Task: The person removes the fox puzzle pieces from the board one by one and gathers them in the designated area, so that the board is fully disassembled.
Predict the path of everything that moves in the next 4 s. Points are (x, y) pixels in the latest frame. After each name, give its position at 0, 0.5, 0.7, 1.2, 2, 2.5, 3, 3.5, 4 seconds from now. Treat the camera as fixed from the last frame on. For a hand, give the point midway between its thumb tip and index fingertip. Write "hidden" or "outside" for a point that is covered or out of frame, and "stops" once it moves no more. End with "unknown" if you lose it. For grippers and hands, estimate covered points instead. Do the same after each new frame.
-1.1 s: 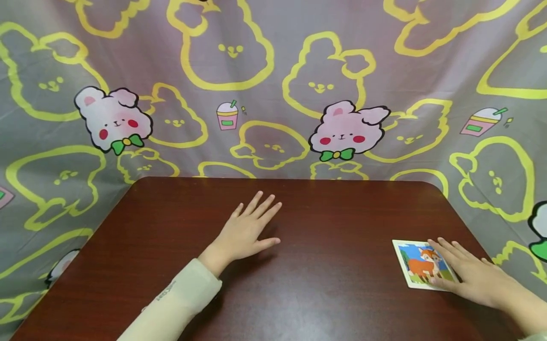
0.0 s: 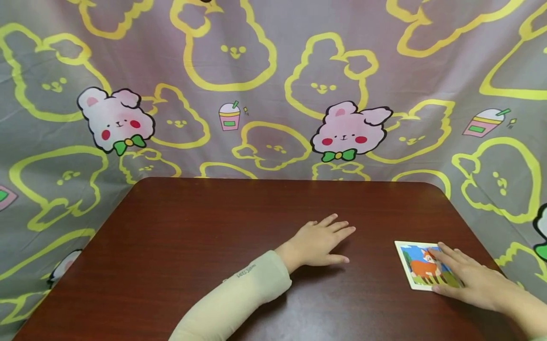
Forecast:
wooden fox puzzle board: (427, 266) (427, 266) (427, 266) (428, 266) (422, 265) (417, 265) (404, 265) (387, 260) (373, 259)
sky and tree corner puzzle piece: (408, 252) (408, 252) (408, 252) (408, 252) (403, 250) (399, 250) (386, 251) (370, 246) (358, 245)
sky and fox ear puzzle piece: (421, 252) (421, 252) (421, 252) (421, 252) (416, 251) (412, 252) (400, 251) (384, 247) (371, 246)
fox head corner puzzle piece: (432, 254) (432, 254) (432, 254) (432, 254) (429, 253) (425, 254) (412, 253) (396, 250) (382, 247)
left hand: (353, 245) (383, 255) (393, 256) (406, 260) (402, 261) (398, 262) (385, 255) (369, 251) (355, 250)
right hand: (431, 268) (433, 266) (439, 264) (442, 265) (435, 267) (429, 264) (415, 264) (397, 260) (382, 259)

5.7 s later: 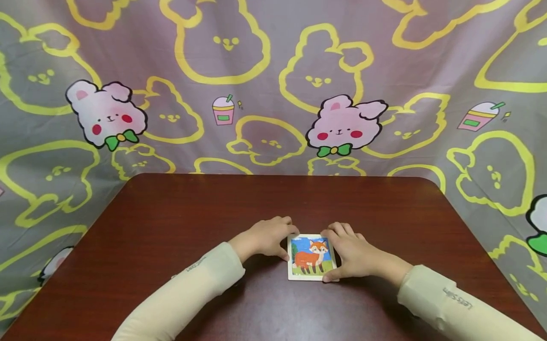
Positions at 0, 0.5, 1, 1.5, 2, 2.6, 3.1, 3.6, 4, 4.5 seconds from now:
wooden fox puzzle board: (311, 257) (299, 259) (295, 260) stops
sky and tree corner puzzle piece: (297, 243) (287, 246) (283, 247) (283, 245) stops
sky and fox ear puzzle piece: (310, 243) (299, 246) (295, 246) stops
fox head corner puzzle piece: (321, 244) (310, 247) (307, 247) stops
left hand: (295, 249) (284, 251) (277, 250) (277, 251) stops
right hand: (321, 258) (309, 261) (301, 254) (290, 248) (283, 247) (282, 246) (282, 247) (282, 246) (282, 246) (279, 243)

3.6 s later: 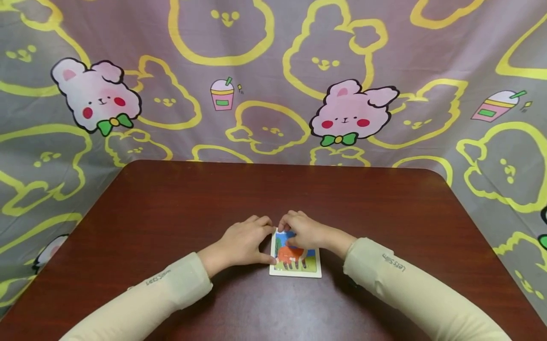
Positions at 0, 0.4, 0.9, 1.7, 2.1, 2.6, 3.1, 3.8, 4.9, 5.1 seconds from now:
sky and tree corner puzzle piece: (283, 238) (283, 237) (282, 236) (285, 233) (293, 231) (307, 225) (323, 220) (331, 220) stops
right hand: (283, 240) (282, 239) (280, 236) (283, 229) (291, 226) (307, 220) (322, 216) (330, 216) (326, 216) (312, 223)

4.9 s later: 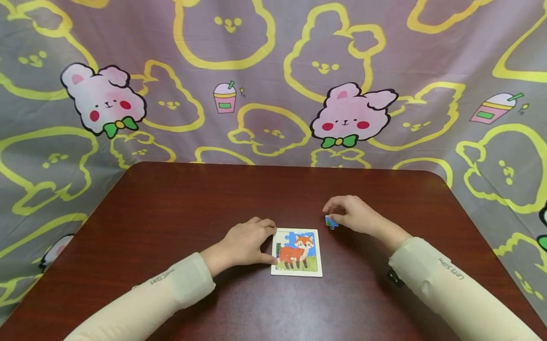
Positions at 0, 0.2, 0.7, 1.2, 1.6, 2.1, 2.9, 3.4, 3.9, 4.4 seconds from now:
right hand: (326, 216) (312, 223) (291, 237) (291, 240) (291, 240) (292, 241) (292, 240) (292, 239) (293, 239) (296, 236)

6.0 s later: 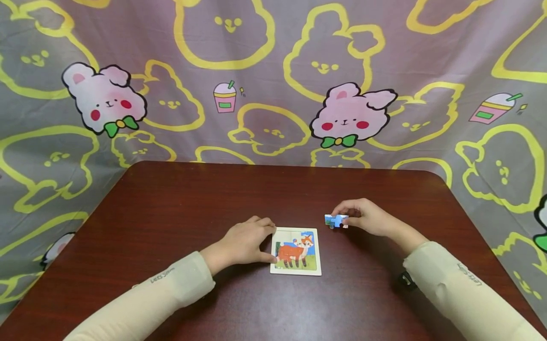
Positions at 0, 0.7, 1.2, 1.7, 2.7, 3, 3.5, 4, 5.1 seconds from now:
right hand: (338, 220) (347, 218) (348, 218) (350, 218) (314, 229) (305, 238) (302, 242) stops

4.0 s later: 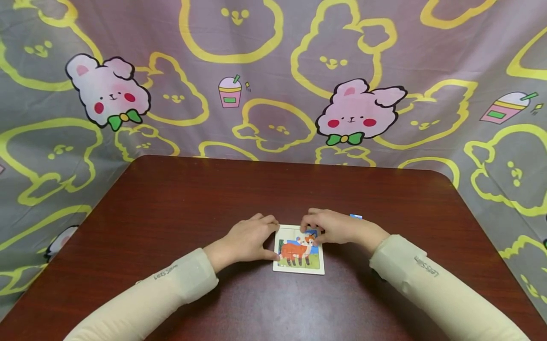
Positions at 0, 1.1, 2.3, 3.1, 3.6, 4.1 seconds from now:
fox head corner puzzle piece: (311, 236) (311, 234) (314, 232) (332, 221) (353, 220) (369, 219)
right hand: (307, 241) (306, 242) (310, 236) (326, 224) (348, 222) (368, 220)

